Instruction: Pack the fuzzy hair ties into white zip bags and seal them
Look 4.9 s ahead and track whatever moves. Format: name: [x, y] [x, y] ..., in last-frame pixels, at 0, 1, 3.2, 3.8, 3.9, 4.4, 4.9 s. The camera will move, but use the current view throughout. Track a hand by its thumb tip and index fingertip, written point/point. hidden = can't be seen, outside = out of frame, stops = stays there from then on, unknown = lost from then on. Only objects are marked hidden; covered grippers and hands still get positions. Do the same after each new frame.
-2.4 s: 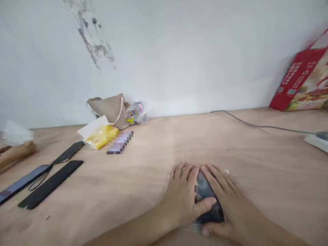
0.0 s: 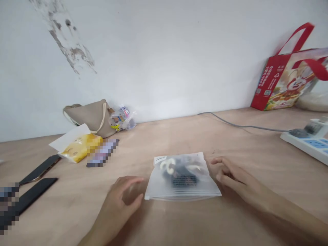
white translucent zip bag: [182, 178] [187, 165] [185, 125] [194, 153] [196, 158] [186, 156] [185, 159]
left hand: [139, 189]/[142, 180] [162, 168]/[169, 168] unknown
right hand: [217, 173]/[212, 173] [215, 164]/[213, 173] [179, 140]/[177, 136] [185, 169]/[177, 171] [187, 174]/[178, 176] [204, 159]/[208, 146] [204, 158]/[204, 150]

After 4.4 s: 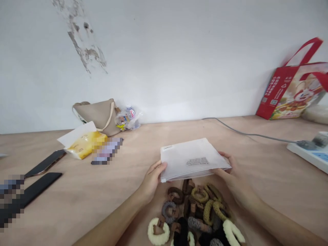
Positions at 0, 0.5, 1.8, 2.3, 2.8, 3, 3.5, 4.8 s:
white translucent zip bag: [192, 159] [191, 163] [184, 161] [184, 163] [184, 163] [184, 163] stops
tan fuzzy hair tie: [213, 192] [213, 192] [212, 188] [203, 179] [175, 162] [175, 162] [175, 162] hidden
tan fuzzy hair tie: [200, 195] [200, 195] [200, 195] [200, 195] [199, 194] [202, 185] hidden hidden
left hand: [170, 162]/[171, 164] [173, 172]/[173, 171] [163, 168]/[174, 158] [163, 171]/[176, 154] [163, 173]/[175, 153] [163, 172]/[176, 152] [169, 172]/[180, 154] [168, 172]/[178, 153]
right hand: [211, 164]/[214, 152] [210, 163]/[210, 155] [220, 186]/[211, 194] [210, 186]/[202, 185] [212, 195]/[201, 204] [213, 191]/[208, 201] [219, 189]/[209, 195] [212, 204]/[212, 222]

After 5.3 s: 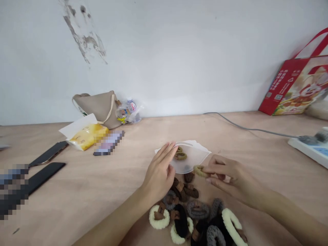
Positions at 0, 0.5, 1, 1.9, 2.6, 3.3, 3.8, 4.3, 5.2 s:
white translucent zip bag: [187, 156] [185, 156] [186, 156] [182, 154] stops
tan fuzzy hair tie: [201, 171] [186, 148] [186, 148] hidden hidden hidden hidden hidden hidden
cream fuzzy hair tie: [233, 226] [233, 226] [210, 171] [167, 157] [167, 157] [167, 157] [167, 157] [167, 157] hidden
cream fuzzy hair tie: [181, 232] [181, 232] [181, 232] [181, 232] [173, 207] [180, 153] [180, 153] [180, 153] hidden
cream fuzzy hair tie: [159, 217] [159, 217] [159, 217] [159, 217] [159, 217] [151, 215] [178, 146] [178, 146] hidden
cream fuzzy hair tie: hidden hidden hidden hidden hidden hidden hidden [190, 184] [171, 151]
left hand: [168, 164]/[178, 146] [166, 164]/[177, 145] [168, 164]/[177, 146] [164, 160]/[173, 142] [163, 159]/[172, 142] [161, 158]/[171, 143] [160, 158]/[171, 143] [160, 159]/[171, 143] [162, 161]/[173, 145]
right hand: [210, 178]/[200, 179] [234, 231]/[224, 220] [209, 177]/[214, 173] outside [182, 211]/[173, 211] [161, 225]/[159, 225] [193, 207]/[190, 214] [190, 202]/[185, 207] [222, 195]/[216, 198]

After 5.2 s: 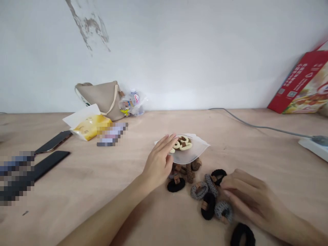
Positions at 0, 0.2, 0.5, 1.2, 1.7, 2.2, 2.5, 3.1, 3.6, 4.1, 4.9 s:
white translucent zip bag: [187, 148] [186, 148] [186, 148] [186, 148] [187, 149] [186, 149] [185, 149] [184, 148] [182, 147] [177, 147] [168, 135]
gray fuzzy hair tie: [211, 184] [207, 182] [206, 172] [175, 153] hidden hidden hidden hidden hidden hidden hidden
gray fuzzy hair tie: [199, 190] [199, 190] [199, 190] [192, 190] [182, 154] [182, 154] hidden hidden hidden hidden hidden
gray fuzzy hair tie: hidden hidden hidden hidden hidden hidden hidden hidden [168, 174] [154, 189] [170, 127]
left hand: [167, 154]/[178, 138] [166, 154]/[178, 138] [166, 155]/[180, 138] [166, 154]/[178, 137] [167, 155]/[179, 137] [166, 154]/[179, 136] [166, 154]/[179, 137] [161, 149]/[173, 133] [159, 149]/[172, 132] [158, 148]/[168, 129] [152, 141]/[154, 120]
right hand: [228, 190]/[221, 193] [212, 190]/[209, 185] [211, 174]/[204, 175] [198, 192]/[193, 196] [206, 174]/[197, 178] [224, 200]/[211, 202] [211, 166]/[195, 163] [168, 180]/[163, 179] [179, 172]/[178, 179] [159, 196]/[161, 200] [157, 180]/[161, 160]

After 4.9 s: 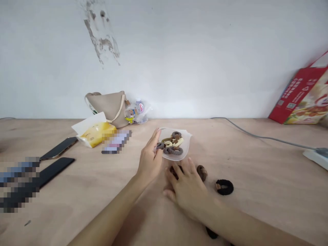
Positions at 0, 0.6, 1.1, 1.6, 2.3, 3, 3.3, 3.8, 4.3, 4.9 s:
white translucent zip bag: [174, 143] [187, 156] [192, 159] [192, 160] [191, 159] [194, 160] stops
black fuzzy hair tie: [224, 187] [224, 187] [224, 187] [224, 181] [224, 174] hidden hidden hidden hidden hidden
black fuzzy hair tie: [212, 232] [212, 232] [212, 232] [212, 232] [212, 232] [215, 204] hidden hidden hidden hidden
black fuzzy hair tie: hidden [222, 204] [222, 194] [222, 194] [222, 194] [222, 194] [222, 194] [209, 186] hidden hidden
brown fuzzy hair tie: hidden [234, 190] [234, 190] [234, 190] [234, 190] [234, 190] [235, 192] [236, 195] [237, 197] [186, 167]
left hand: [158, 149]/[161, 129] [169, 158]/[177, 138] [175, 165]/[186, 144] stops
right hand: [162, 189]/[167, 169] [200, 243]/[188, 230] unknown

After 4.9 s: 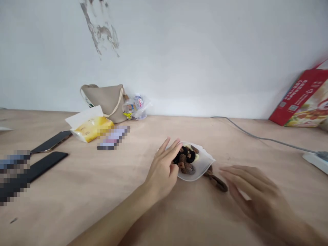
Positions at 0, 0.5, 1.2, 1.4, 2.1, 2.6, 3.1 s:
white translucent zip bag: [192, 161] [189, 159] [189, 161] [188, 161] [189, 166] [193, 174] [195, 178]
brown fuzzy hair tie: [219, 183] [219, 186] [220, 190] [199, 171] hidden hidden hidden
brown fuzzy hair tie: [209, 170] [209, 170] [209, 170] [209, 168] [208, 159] hidden hidden
left hand: [170, 163]/[183, 142] [170, 163]/[182, 142] [168, 166]/[180, 143] [168, 168]/[180, 144] [169, 159]/[180, 141] [165, 154]/[180, 146] [164, 163]/[161, 170]
right hand: [227, 185]/[215, 175] [220, 184]/[205, 179] [221, 189]/[213, 188] [212, 183]/[201, 177] [216, 179]/[206, 172] [220, 174]/[218, 175] [233, 168]/[225, 165]

